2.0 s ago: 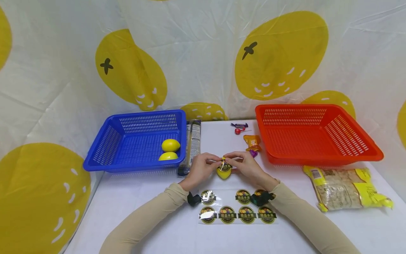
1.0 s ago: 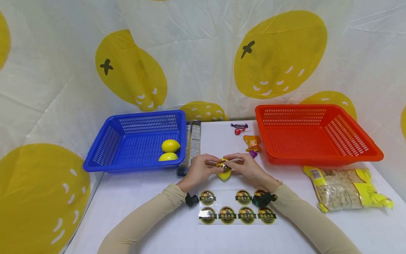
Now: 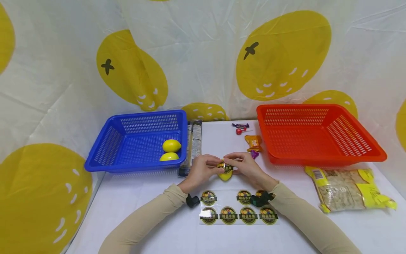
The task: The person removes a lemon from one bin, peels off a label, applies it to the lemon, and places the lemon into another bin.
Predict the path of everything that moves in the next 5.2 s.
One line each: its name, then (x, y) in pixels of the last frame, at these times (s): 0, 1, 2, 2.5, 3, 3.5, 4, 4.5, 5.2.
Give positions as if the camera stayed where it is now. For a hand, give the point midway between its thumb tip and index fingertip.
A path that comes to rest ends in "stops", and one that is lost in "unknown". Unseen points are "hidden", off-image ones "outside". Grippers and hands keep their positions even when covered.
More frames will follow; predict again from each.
yellow lemon: (225, 171) (225, 170) (225, 170) (224, 170) (224, 171) (225, 169) (223, 170) (224, 168) (229, 157)
round black and gold label: (225, 167) (225, 167) (225, 166) (225, 166) (225, 167) (225, 167) (222, 169) (224, 166) (229, 155)
left hand: (228, 166) (227, 166) (227, 167) (227, 167) (227, 168) (229, 167) (228, 171) (231, 170) (235, 158)
right hand: (228, 159) (229, 163) (228, 165) (227, 166) (228, 168) (228, 170) (229, 170) (231, 168) (277, 157)

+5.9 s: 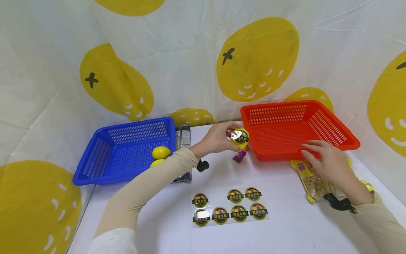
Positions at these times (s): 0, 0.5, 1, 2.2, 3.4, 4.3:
yellow lemon: (239, 139) (261, 130) (274, 129) (292, 134) (286, 140) (285, 138)
round black and gold label: (239, 136) (262, 127) (276, 126) (294, 132) (289, 137) (288, 135)
left hand: (246, 139) (267, 131) (281, 130) (299, 136) (299, 136) (299, 128)

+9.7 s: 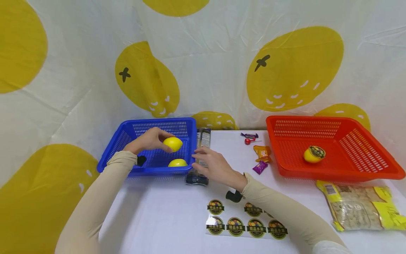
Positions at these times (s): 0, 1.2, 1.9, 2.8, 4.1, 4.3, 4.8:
yellow lemon: (173, 145) (217, 158) (237, 169) (238, 174) (238, 173) stops
left hand: (178, 146) (223, 159) (244, 170) (244, 176) (240, 174) (239, 172) (235, 171)
right hand: (196, 161) (246, 166) (250, 168) (245, 174) (247, 174) (249, 173) (257, 175)

